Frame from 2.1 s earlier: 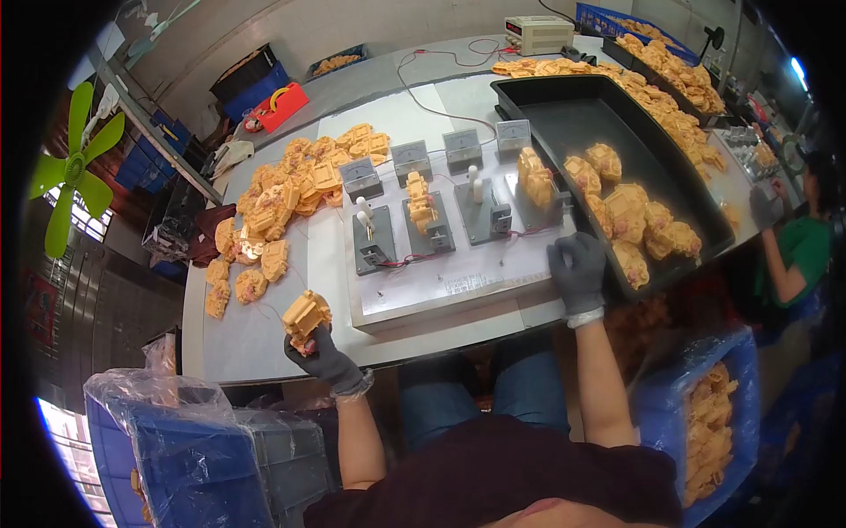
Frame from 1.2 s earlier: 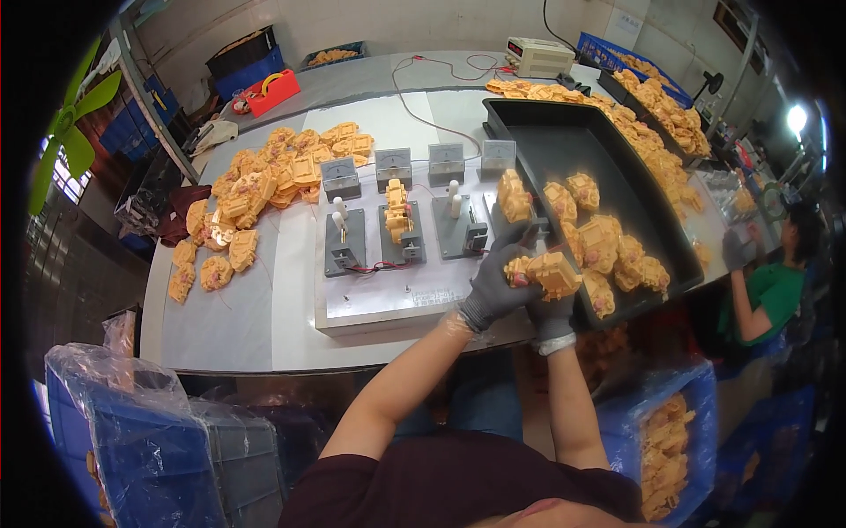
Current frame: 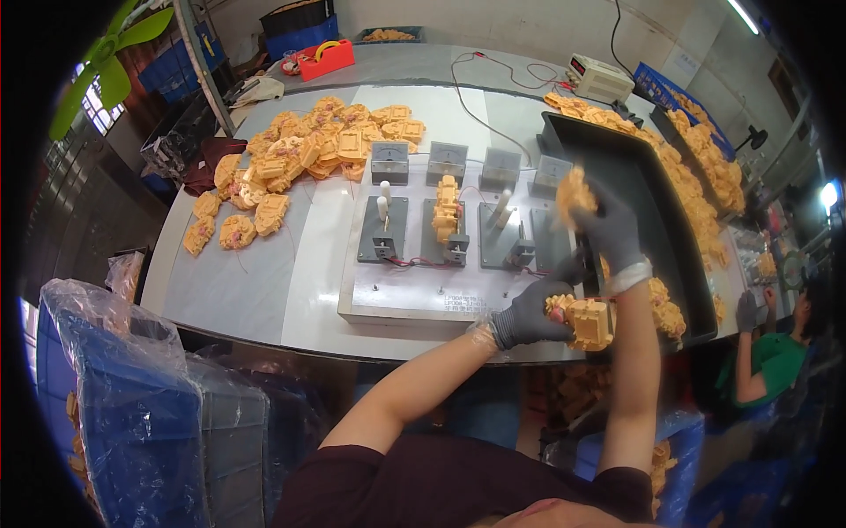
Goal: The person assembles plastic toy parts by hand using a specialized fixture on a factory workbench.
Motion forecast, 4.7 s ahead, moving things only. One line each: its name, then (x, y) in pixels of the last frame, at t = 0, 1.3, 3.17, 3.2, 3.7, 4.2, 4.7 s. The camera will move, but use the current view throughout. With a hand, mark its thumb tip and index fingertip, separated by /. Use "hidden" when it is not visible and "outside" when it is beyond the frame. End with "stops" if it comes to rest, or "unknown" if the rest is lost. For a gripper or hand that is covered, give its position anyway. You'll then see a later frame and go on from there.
yellow plastic toy gearbox: (582, 321) hidden (560, 222) stops
yellow plastic toy gearbox: (575, 197) (646, 260) stops
yellow plastic toy gearbox: (271, 214) (271, 214) (286, 230) (287, 234) (279, 269) (400, 299) (422, 285)
left hand: (565, 343)/(568, 314) (584, 219)/(570, 198) (301, 244)/(284, 223) (303, 249)/(286, 227) (236, 303)/(271, 263) (402, 317)/(395, 274) (414, 304)/(421, 260)
right hand: (574, 208)/(584, 177) (549, 266)/(570, 259) (438, 292)/(444, 286) (438, 292)/(443, 286) (436, 294)/(440, 289) (439, 297)/(443, 288) (442, 299)/(444, 284)

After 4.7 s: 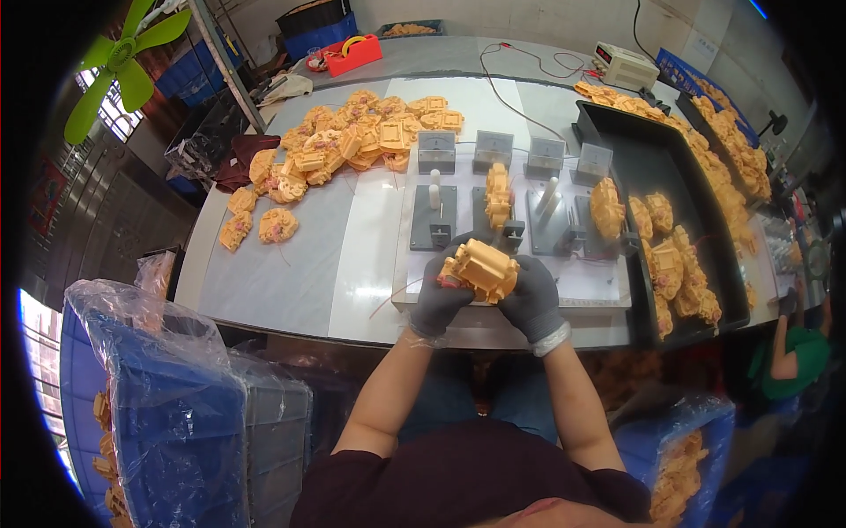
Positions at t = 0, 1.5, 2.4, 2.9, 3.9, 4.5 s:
yellow plastic toy gearbox: (497, 195) (497, 195) (706, 234) (675, 311) stops
yellow plastic toy gearbox: (480, 271) (500, 275) (500, 242) (505, 162) (496, 196) (496, 196)
left hand: (470, 290)/(477, 247) (494, 297)/(505, 264) (493, 263)/(480, 222) (522, 179)/(510, 159) (475, 261)/(466, 246) (417, 241)/(415, 228)
right hand: (496, 285)/(498, 270) (514, 265)/(520, 243) (696, 240)/(717, 230) (500, 264)/(514, 227) (543, 277)/(548, 268) (611, 274)/(614, 277)

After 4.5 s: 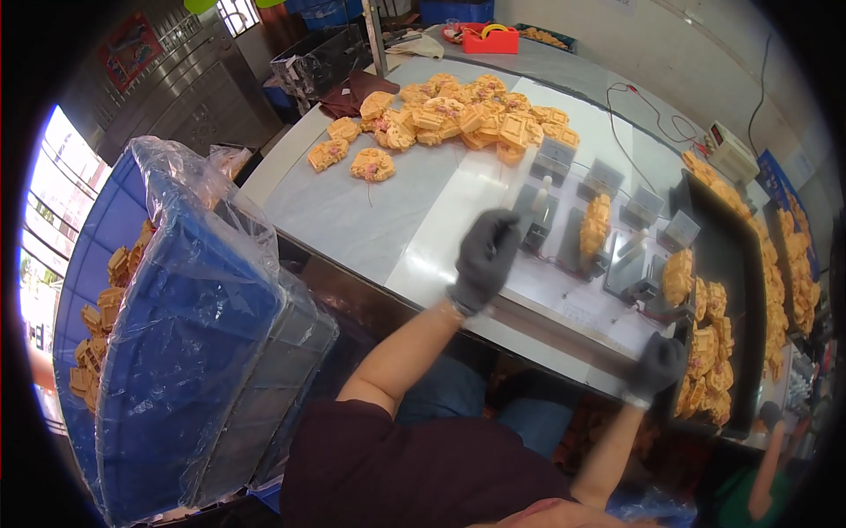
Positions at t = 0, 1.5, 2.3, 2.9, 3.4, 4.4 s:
yellow plastic toy gearbox: (373, 165) (409, 228) (408, 228) (407, 228) (438, 237) (663, 365)
left hand: (511, 233)/(514, 220) (405, 229)/(376, 228) (407, 233)/(380, 228) (406, 231)/(380, 227) (432, 249)/(415, 225) (643, 374)/(654, 354)
right hand: (657, 337)/(659, 341) (651, 335)/(653, 342) (651, 335)/(653, 342) (650, 334)/(653, 341) (648, 336)/(655, 339) (686, 302)/(695, 283)

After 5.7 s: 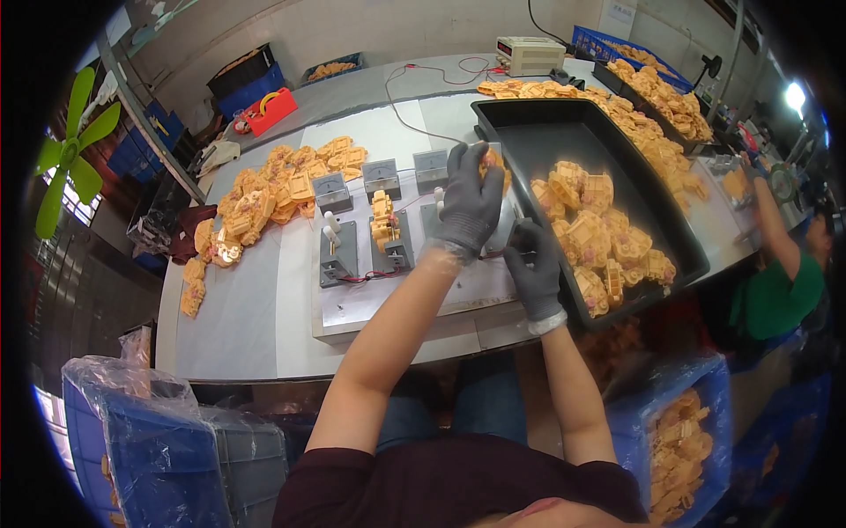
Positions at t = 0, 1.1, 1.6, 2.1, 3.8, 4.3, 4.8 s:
yellow plastic toy gearbox: (494, 172) (501, 203) stops
left hand: (497, 173)/(482, 150) (378, 324)/(370, 310) stops
right hand: (509, 248)/(522, 226) (469, 290)/(467, 283) (397, 298)/(399, 292) (400, 299)/(400, 292) unknown

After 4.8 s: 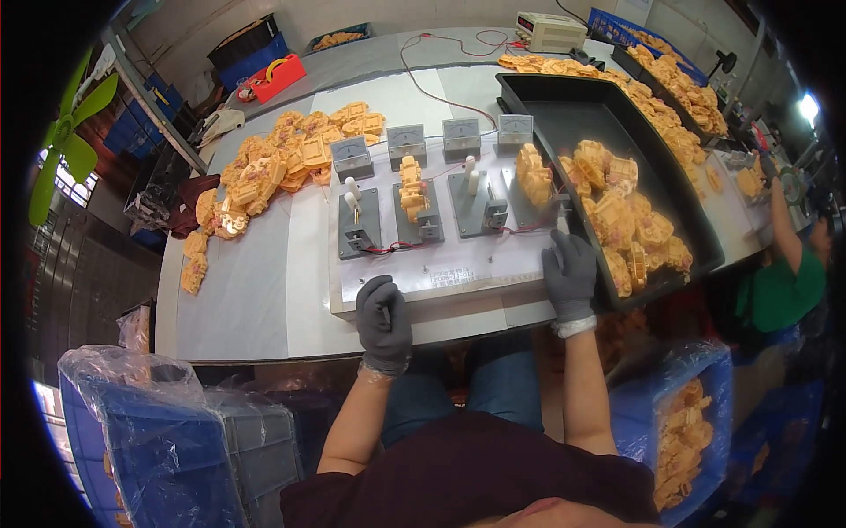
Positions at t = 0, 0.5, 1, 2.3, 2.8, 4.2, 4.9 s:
yellow plastic toy gearbox: (533, 176) (533, 176) (533, 176) (528, 163) (532, 163) (779, 185) (673, 243)
left hand: (402, 298)/(398, 287) (557, 262)/(547, 213) (556, 253)/(551, 203) (543, 256)/(552, 228) (542, 260)/(553, 228) (538, 259)/(553, 221) (532, 252)/(547, 213)
right hand: (549, 253)/(556, 236) (552, 255)/(551, 238) (572, 224)/(570, 212) (519, 184)/(540, 155) (528, 184)/(540, 157) (756, 170)/(787, 164) (666, 249)/(676, 243)

